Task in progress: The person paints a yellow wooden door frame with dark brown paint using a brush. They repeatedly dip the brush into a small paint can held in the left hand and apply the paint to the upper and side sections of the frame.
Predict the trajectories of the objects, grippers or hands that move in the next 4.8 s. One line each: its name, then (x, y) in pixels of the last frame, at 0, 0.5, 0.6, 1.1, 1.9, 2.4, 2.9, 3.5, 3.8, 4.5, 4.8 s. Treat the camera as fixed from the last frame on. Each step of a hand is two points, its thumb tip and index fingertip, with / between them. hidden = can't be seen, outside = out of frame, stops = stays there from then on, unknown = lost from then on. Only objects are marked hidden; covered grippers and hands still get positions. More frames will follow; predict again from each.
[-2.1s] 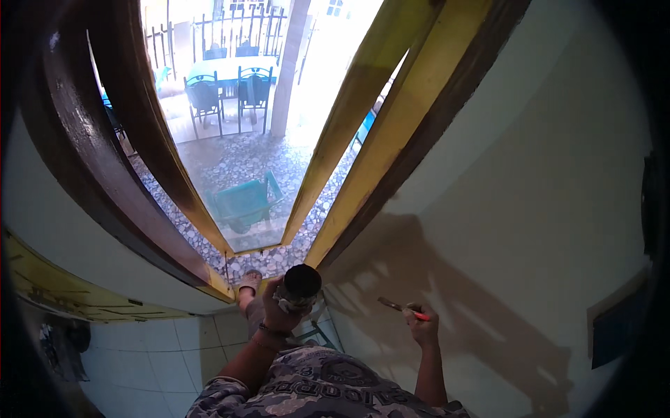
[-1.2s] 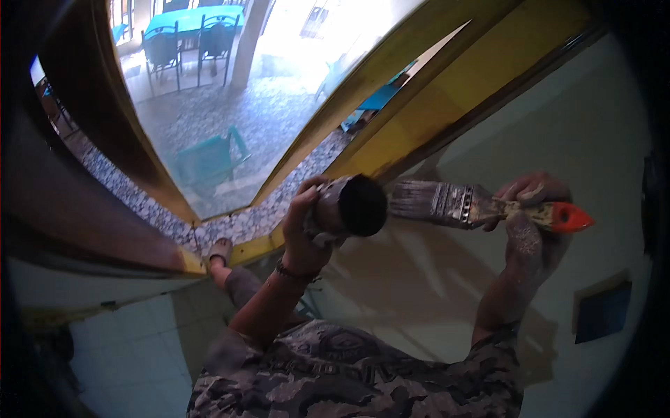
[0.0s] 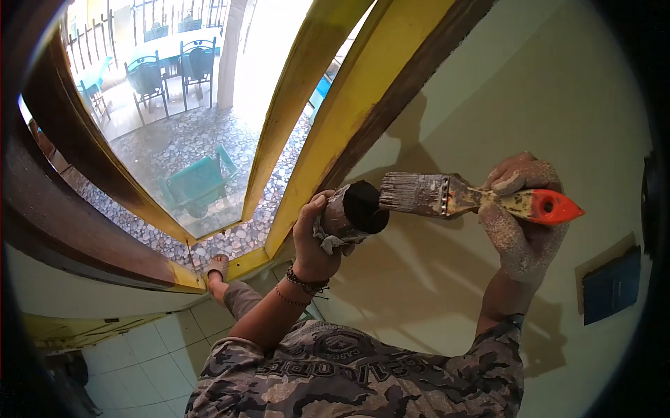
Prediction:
small paint can with rag: (351, 213) (358, 225) (362, 229) (359, 232) (368, 229) (376, 224) (373, 225) (371, 226) (373, 231) (368, 223) (363, 219)
paintbrush with orange-tipped handle: (476, 199) (441, 231) (430, 233) (461, 235) (430, 244) (435, 242) (430, 247) (434, 236) (441, 244) (433, 256) (428, 252)
left hand: (313, 201)/(341, 192) (323, 211)/(350, 201) (324, 214)/(350, 203) (320, 218)/(348, 208) (374, 260)/(349, 209) (339, 209)/(361, 202) (332, 209)/(356, 202) (331, 211)/(355, 202) (332, 213)/(356, 204) (345, 231)/(344, 196) (364, 249)/(333, 198)
right hand: (487, 213)/(506, 186) (442, 242)/(459, 222) (428, 245)/(441, 224) (464, 246)/(480, 226) (426, 266)/(434, 251) (429, 264)/(441, 253) (417, 266)/(446, 243) (413, 246)/(440, 243) (432, 256)/(454, 254) (424, 280)/(437, 272) (420, 275)/(430, 267)

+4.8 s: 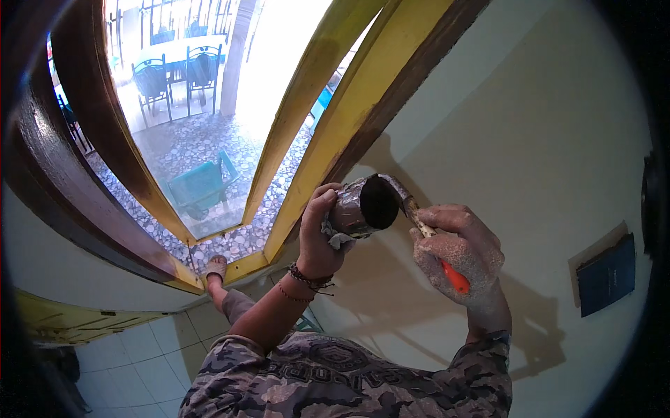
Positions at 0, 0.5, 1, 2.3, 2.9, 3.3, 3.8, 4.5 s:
small paint can with rag: (362, 207) (362, 207) (359, 206) (355, 214) (294, 234) (279, 259) (269, 247) (269, 249)
paintbrush with orange-tipped handle: (422, 226) (419, 227) (411, 232) (423, 209) (482, 46) (387, 17) outside outside
left hand: (363, 235)/(336, 187) (340, 213)/(332, 186) (329, 204)/(335, 189) (322, 208)/(330, 196) (299, 249)/(275, 221) (257, 250)/(273, 252) (250, 240)/(256, 254) (250, 243)/(259, 257)
right hand: (416, 249)/(424, 237) (414, 250)/(422, 244) (408, 254)/(413, 255) (433, 209)/(456, 212) (492, 58)/(512, 58) (383, 11)/outside outside outside

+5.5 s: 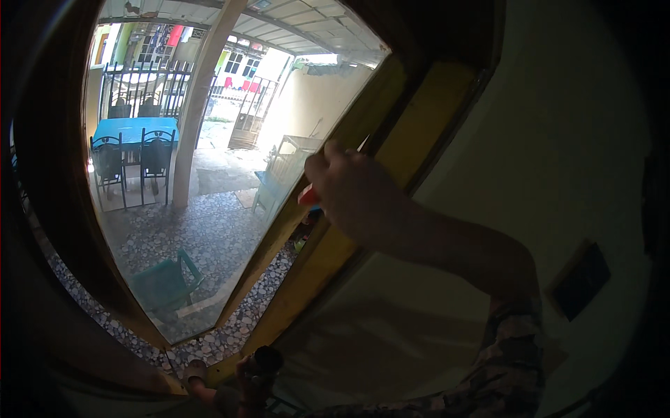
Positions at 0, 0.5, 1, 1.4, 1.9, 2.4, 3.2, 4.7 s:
small paint can with rag: (263, 364) (261, 368) (262, 371) (263, 373) (259, 375) (257, 376) (255, 379) (250, 389)
paintbrush with orange-tipped handle: (311, 192) (329, 155) (386, 76) (301, 194) (293, 230) (338, 127) (405, 52) (316, 180)
left hand: (267, 373)/(249, 357) (274, 380)/(248, 365) (271, 382)/(246, 364) (258, 381)/(244, 365) (274, 387)/(245, 373) (269, 386)/(241, 374) (266, 389)/(237, 374) (241, 393)/(241, 384)
right hand: (326, 182)/(325, 160) (345, 141)/(343, 124) (365, 90)/(376, 71) (306, 193)/(310, 185) (315, 212)/(309, 204) (319, 140)/(330, 132) (379, 72)/(398, 60) (301, 193)/(315, 185)

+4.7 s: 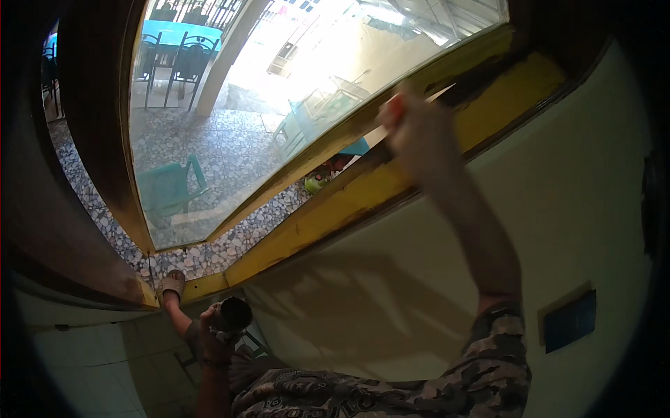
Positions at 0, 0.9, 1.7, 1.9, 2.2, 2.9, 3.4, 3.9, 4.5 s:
small paint can with rag: (231, 317) (227, 325) (233, 326) (226, 330) (230, 323) (239, 322) (231, 324) (224, 338) (232, 328)
paintbrush with orange-tipped handle: (396, 109) (354, 134) (310, 183) (300, 177) (369, 104) (397, 85) (391, 77) (289, 198) (297, 150)
left hand: (222, 319)/(224, 308) (203, 323)/(210, 310) (225, 331)/(222, 315) (219, 332)/(215, 319) (234, 329)/(214, 315) (232, 326)/(230, 311) (239, 331)/(219, 315) (201, 333)/(212, 323) (207, 321)/(219, 312)
right hand: (377, 116)/(392, 114) (358, 135)/(362, 123) (304, 177)/(308, 171) (280, 180)/(286, 178) (352, 109)/(369, 117) (385, 88)/(408, 87) (372, 83)/(389, 85) (269, 198)/(279, 196) (286, 158)/(310, 160)

